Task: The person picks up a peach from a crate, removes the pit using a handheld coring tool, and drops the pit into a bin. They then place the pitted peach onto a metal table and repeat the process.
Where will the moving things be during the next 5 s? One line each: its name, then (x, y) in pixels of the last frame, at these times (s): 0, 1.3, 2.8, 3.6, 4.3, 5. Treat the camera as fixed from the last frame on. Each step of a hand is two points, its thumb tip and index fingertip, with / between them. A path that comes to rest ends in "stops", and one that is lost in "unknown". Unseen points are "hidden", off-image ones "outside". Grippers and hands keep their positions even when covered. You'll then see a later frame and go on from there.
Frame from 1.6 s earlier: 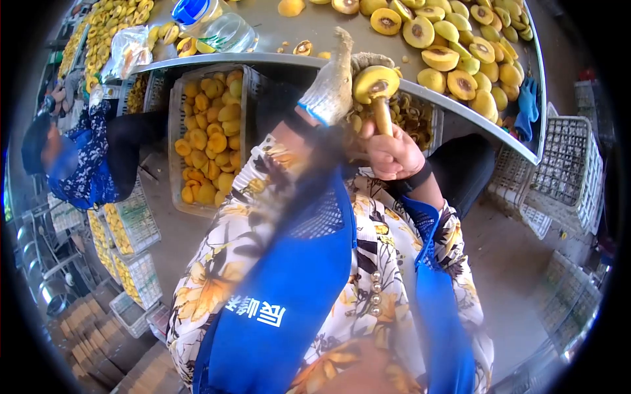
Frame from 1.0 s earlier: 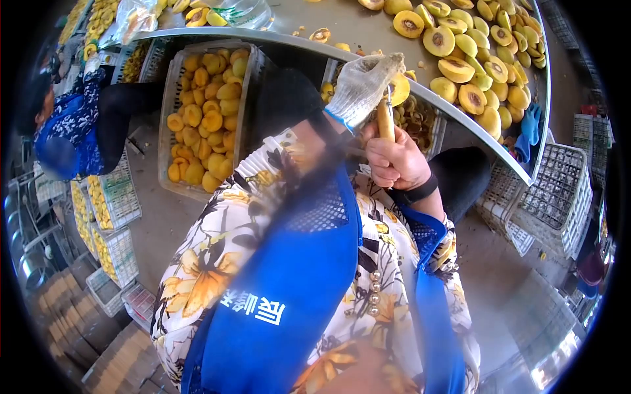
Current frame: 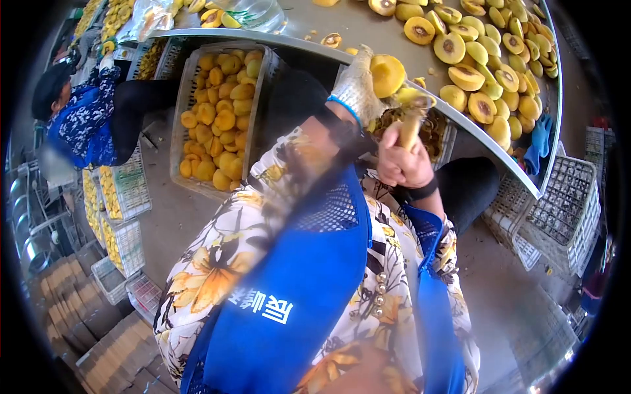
wooden-handled coring tool: (410, 126) (458, 120) (404, 131) (404, 136) (479, 117) (425, 132)
yellow peach half: (419, 31) (434, 58) (414, 104) hidden hidden hidden
large yellow peach half: (449, 47) (449, 47) (449, 47) (449, 47) (440, 98) (417, 98)
left hand: (396, 88)/(383, 64) (441, 54)/(429, 37) (417, 79)/(418, 87) (419, 33)/(416, 7) (465, 79)/(465, 83) (414, 73)/(427, 80)
right hand: (388, 148)/(387, 139) (440, 121)/(448, 115) (384, 147)/(387, 142) (395, 146)/(397, 147) (458, 112)/(470, 107) (412, 141)/(425, 142)

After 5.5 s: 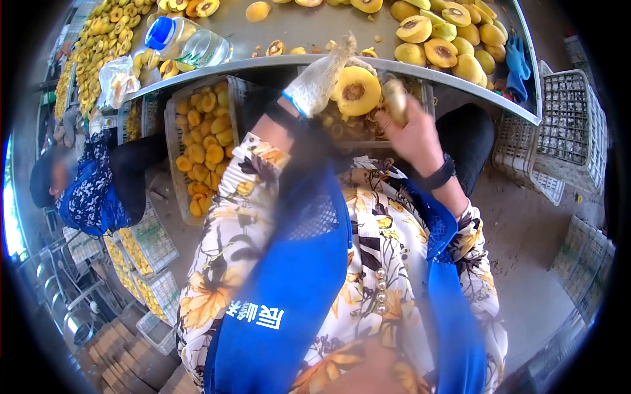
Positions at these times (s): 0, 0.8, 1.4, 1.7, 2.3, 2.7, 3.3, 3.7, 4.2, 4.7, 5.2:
wooden-handled coring tool: (395, 100) (370, 96) (369, 110) (367, 105) (354, 108) (356, 107) (345, 109) (335, 107) (342, 104) (350, 117) (376, 53)
large yellow peach half: (356, 91) (347, 73) (359, 88) (352, 79) (355, 83) (357, 83) (354, 82) (347, 81) (221, 106) hidden hidden
yellow peach half: outside outside outside outside outside outside outside outside outside outside (344, 48)
left hand: (349, 44)/(371, 69) (311, 48)/(345, 49) (357, 62)/(368, 68) (348, 49)/(361, 60) (357, 55)/(360, 61) (351, 51)/(358, 62) (343, 55)/(354, 55) (332, 52)/(340, 52) (200, 93)/(221, 94) outside (333, 29)/(343, 25)
right hand: (376, 117)/(388, 101) (361, 113)/(376, 107) (365, 127)/(373, 118) (358, 124)/(358, 118) (350, 125)/(348, 116) (349, 124)/(349, 118) (332, 131)/(332, 124) (325, 135)/(323, 127) (335, 125)/(335, 119) (349, 129)/(359, 124) (358, 61)/(370, 53)

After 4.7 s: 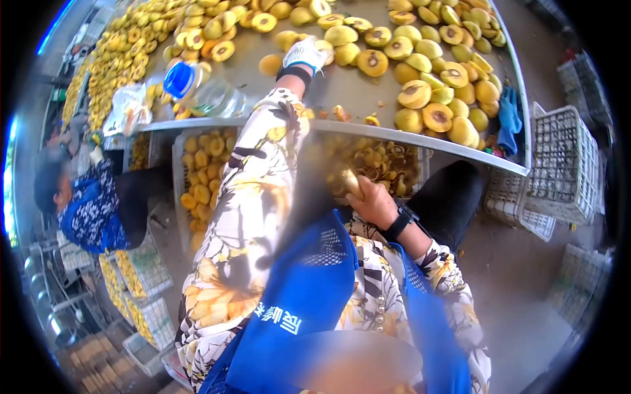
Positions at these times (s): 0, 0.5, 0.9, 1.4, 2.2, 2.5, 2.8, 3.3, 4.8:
wooden-handled coring tool: (350, 182) (378, 128) (364, 161) (366, 167) (348, 179) (346, 186) (349, 185) (356, 184) (369, 166)
yellow peach half: (322, 52) (350, 119) (352, 139) (358, 143) (348, 151) (352, 155) (356, 154) hidden hidden
yellow peach half: (372, 62) (372, 62) (372, 62) (372, 62) (372, 62) (372, 62) (372, 62) (372, 62) (354, 144)
left hand: (325, 50)/(313, 42) (341, 107)/(350, 100) (334, 131)/(345, 121) (340, 135)/(349, 125) (339, 136)/(348, 134) (345, 131)/(358, 142) (338, 131)/(355, 140) (233, 126)/(218, 122) (339, 130)/(348, 125)
right hand: (349, 194)/(358, 189) (361, 136)/(372, 127) (354, 176)/(368, 168) (357, 183)/(371, 180) (339, 196)/(342, 193) (337, 203)/(339, 199) (342, 209)/(339, 203) (348, 197)/(355, 194) (362, 181)/(374, 171)

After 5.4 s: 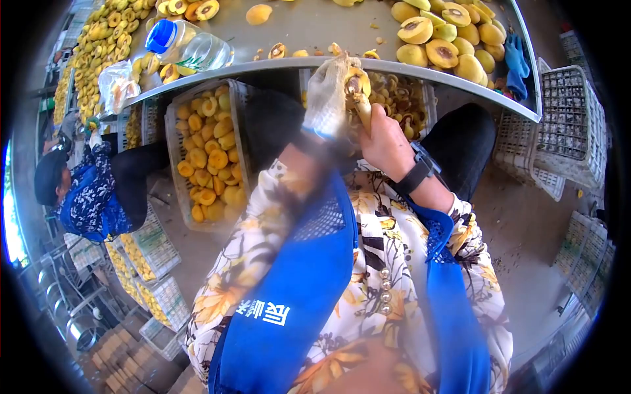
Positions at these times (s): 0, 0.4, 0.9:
left hand: (357, 74)/(358, 65) (339, 57)/(354, 68) (341, 58)/(350, 66)
right hand: (360, 129)/(371, 121) (348, 127)/(354, 121) (346, 131)/(347, 125)

